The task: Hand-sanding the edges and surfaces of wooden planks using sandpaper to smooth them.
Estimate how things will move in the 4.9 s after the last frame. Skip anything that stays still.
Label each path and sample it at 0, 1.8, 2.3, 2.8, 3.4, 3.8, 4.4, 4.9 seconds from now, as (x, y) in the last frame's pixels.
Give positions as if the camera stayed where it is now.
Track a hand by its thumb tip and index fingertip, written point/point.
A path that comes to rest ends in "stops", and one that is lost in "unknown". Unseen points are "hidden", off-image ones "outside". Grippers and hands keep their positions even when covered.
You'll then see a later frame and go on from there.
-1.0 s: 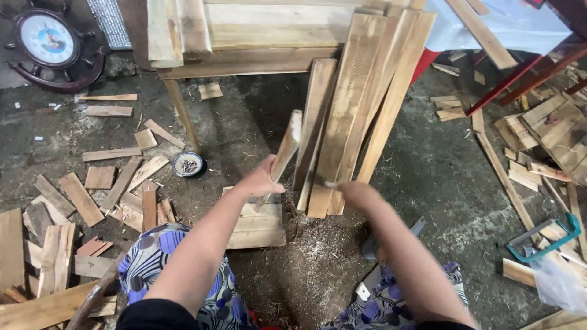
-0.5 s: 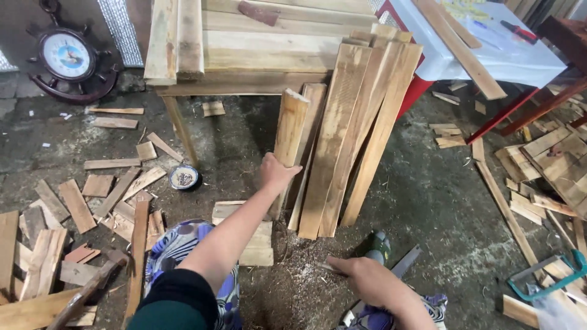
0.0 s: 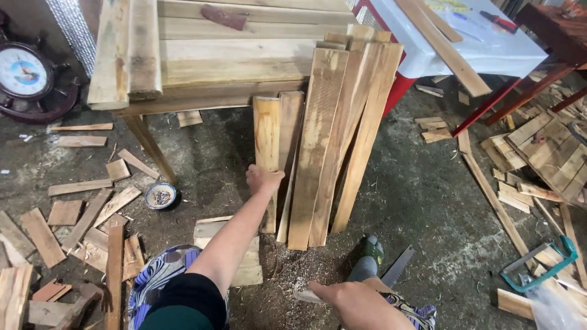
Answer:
pale wooden plank with brown streak: (111, 50) (79, 19) hidden hidden (165, 238) (164, 229) (137, 214) (119, 181)
folded piece of sandpaper: (307, 295) (293, 287) (288, 285) (284, 291) (284, 286) (226, 235) (216, 240) (142, 179)
left hand: (281, 175)/(258, 170) (44, 81)/(57, 77) unknown
right hand: (325, 321)/(307, 287) (326, 298)/(290, 282) (317, 292)/(290, 282) (310, 296)/(281, 283) (323, 291)/(280, 284) (239, 252)/(225, 216) (219, 261)/(212, 234) (146, 221)/(121, 188)

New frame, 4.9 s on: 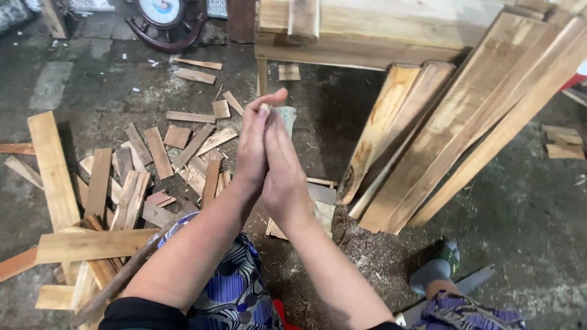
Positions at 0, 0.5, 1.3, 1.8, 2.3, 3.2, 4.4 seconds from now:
pale wooden plank with brown streak: (267, 117) (276, 137) (279, 145) (274, 138) (268, 146) (268, 155) (273, 160)
folded piece of sandpaper: (285, 121) (299, 148) (305, 180) (295, 150) (294, 162) (305, 197) (309, 191)
left hand: (262, 112)/(277, 101) (270, 110)/(278, 99) (262, 99)/(256, 92) (252, 103)/(271, 92) (264, 108)/(259, 85) (230, 94)/(234, 109) (244, 104)/(258, 121)
right hand: (278, 162)/(268, 125) (287, 168)/(288, 143) (303, 199)/(301, 178) (292, 171)/(287, 148) (291, 183)/(280, 158) (306, 214)/(307, 187) (310, 201)/(309, 180)

